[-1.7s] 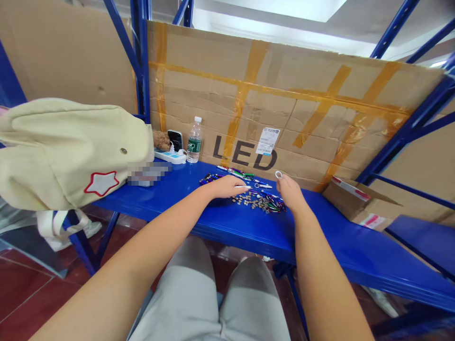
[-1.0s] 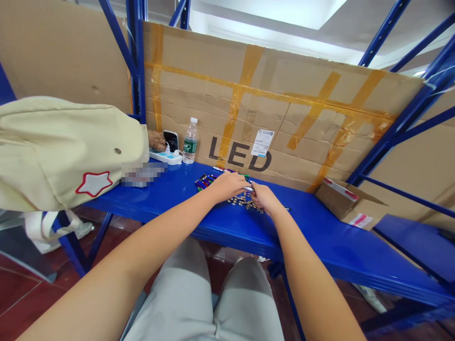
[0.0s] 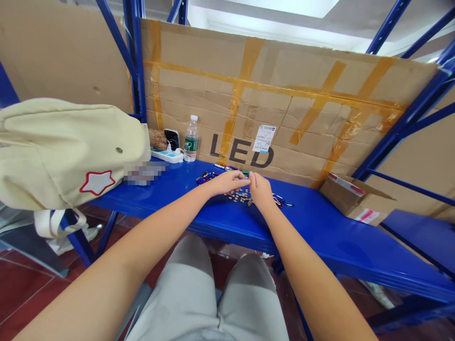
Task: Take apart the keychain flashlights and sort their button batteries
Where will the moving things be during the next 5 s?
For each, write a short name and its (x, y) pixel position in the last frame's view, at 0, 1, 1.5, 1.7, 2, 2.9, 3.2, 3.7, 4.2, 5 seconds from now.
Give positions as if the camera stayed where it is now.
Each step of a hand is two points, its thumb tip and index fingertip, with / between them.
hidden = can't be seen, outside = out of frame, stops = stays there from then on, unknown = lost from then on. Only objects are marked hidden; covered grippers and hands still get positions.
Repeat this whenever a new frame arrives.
silver keychain flashlight: (245, 180) (248, 184) (247, 187) (235, 191) (234, 192) (232, 188) (235, 182) (234, 184) (236, 182) (239, 180)
left hand: (251, 180)/(245, 186) (252, 186)/(253, 189) (250, 187)/(252, 192) (240, 192)/(243, 194) (233, 197)/(238, 199) (227, 191)/(237, 192) (231, 183)/(240, 184) (232, 182)/(236, 187) (238, 185)/(237, 189) (235, 176)/(241, 171)
right hand: (243, 176)/(245, 176) (248, 179)/(250, 183) (256, 178)/(258, 189) (262, 184)/(266, 195) (257, 201)/(263, 211) (254, 211)/(255, 211) (255, 208)/(255, 209) (256, 209)/(257, 210) (258, 208)/(256, 210) (235, 183)/(238, 185)

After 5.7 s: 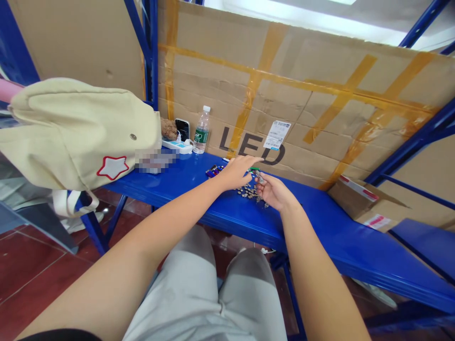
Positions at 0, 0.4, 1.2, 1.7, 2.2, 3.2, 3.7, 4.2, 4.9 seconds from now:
silver keychain flashlight: (249, 173) (254, 170) (234, 168) (234, 169) (237, 172) (234, 171) (237, 171) (239, 170) (237, 175)
left hand: (249, 173)/(263, 161) (252, 173)/(256, 170) (229, 171)/(231, 172) (232, 171)/(233, 172) (233, 174)/(235, 172) (236, 175)/(238, 173) (245, 172)/(243, 167) (242, 170)/(241, 165) (235, 177)/(234, 173)
right hand: (258, 171)/(253, 175) (266, 168)/(258, 173) (303, 180)/(302, 182) (299, 181)/(299, 182) (291, 183)/(290, 183) (289, 190)/(284, 190) (284, 184)/(283, 189) stops

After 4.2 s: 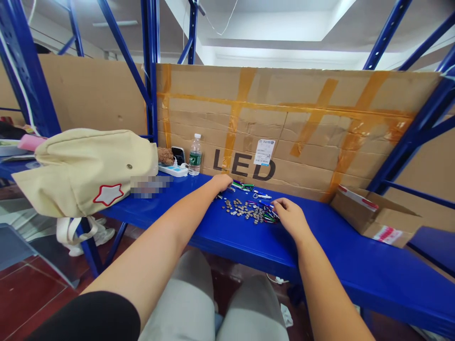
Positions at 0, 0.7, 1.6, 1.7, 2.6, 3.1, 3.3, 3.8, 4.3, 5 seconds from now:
silver keychain flashlight: hidden hidden hidden hidden (245, 195) (240, 196) (241, 195) (246, 197) (236, 189) (244, 195)
silver flashlight cap with clip: hidden hidden hidden hidden (252, 194) (246, 198) (248, 196) (253, 191) (278, 208) hidden
left hand: (233, 188)/(232, 184) (226, 195)/(226, 191) (247, 191)/(246, 186) (246, 191)/(246, 186) (242, 195)/(245, 195) (241, 200)/(246, 195) (243, 199)/(245, 195) (249, 199)/(250, 199) (240, 192)/(241, 187) (244, 198)/(245, 197)
right hand: (270, 199)/(271, 205) (269, 200)/(270, 205) (267, 200)/(268, 199) (266, 200)/(267, 199) (248, 193)/(249, 202) (245, 202)/(248, 207) (248, 200)/(249, 203) (246, 197)/(248, 196) (277, 206)/(282, 213) (239, 195)/(241, 196)

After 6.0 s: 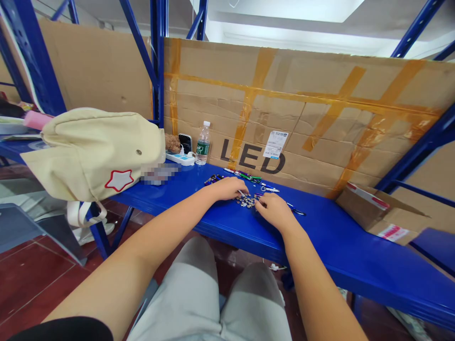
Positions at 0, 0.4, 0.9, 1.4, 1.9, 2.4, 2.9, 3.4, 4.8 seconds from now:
silver keychain flashlight: (242, 192) (243, 186) (242, 186) (230, 185) hidden hidden hidden hidden hidden
green keychain flashlight: (243, 174) (243, 174) (243, 174) (243, 174) (243, 174) (256, 178) (263, 181) (259, 188) (253, 187)
green flashlight cap with clip: hidden hidden hidden (257, 180) (257, 180) (265, 180) (272, 188) (267, 192) (300, 207)
left hand: (240, 194)/(248, 195) (238, 188)/(250, 191) (241, 190)/(250, 192) (224, 185)/(228, 186) (237, 181)/(240, 180) (253, 181)/(251, 176) (262, 185)/(267, 183) (259, 190)/(266, 188) (258, 191)/(261, 187)
right hand: (255, 202)/(259, 209) (255, 202)/(259, 209) (256, 200)/(259, 206) (265, 194)/(269, 202) (290, 191)/(291, 199) (295, 193)/(293, 199) (266, 191)/(266, 186) (263, 195)/(262, 201) (295, 204)/(297, 206)

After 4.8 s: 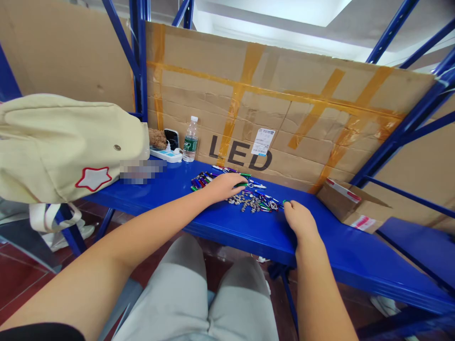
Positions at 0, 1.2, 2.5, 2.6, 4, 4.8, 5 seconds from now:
green keychain flashlight: (241, 184) (243, 177) (230, 187) (230, 188) hidden hidden hidden
left hand: (245, 188)/(248, 184) (244, 179)/(238, 189) (235, 191)/(233, 190) (233, 192)/(233, 190) (205, 174)/(214, 177) (208, 173)/(207, 170) (209, 175)/(208, 172)
right hand: (280, 200)/(282, 202) (240, 181)/(241, 180) (261, 195)/(264, 201) (270, 197)/(270, 209) (273, 204)/(276, 216) (279, 205)/(275, 210) (279, 206)/(275, 209)

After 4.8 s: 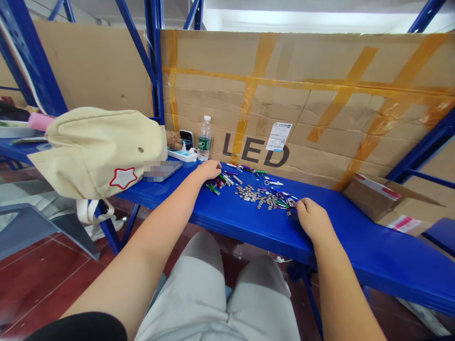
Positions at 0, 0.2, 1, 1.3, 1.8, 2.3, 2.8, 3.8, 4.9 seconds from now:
left hand: (223, 171)/(221, 168) (224, 173)/(222, 170) (225, 174)/(222, 171) (225, 174)/(223, 173) (219, 177)/(225, 179) (224, 180)/(228, 180) (227, 177)/(230, 177) (246, 183)/(249, 179) (249, 188)/(253, 184)
right hand: (299, 203)/(294, 208) (299, 203)/(294, 207) (296, 203)/(293, 208) (296, 204)/(293, 208) (295, 204)/(293, 208) (272, 205)/(271, 206) (247, 201)/(247, 199) (245, 198)/(242, 200) (257, 182)/(256, 183)

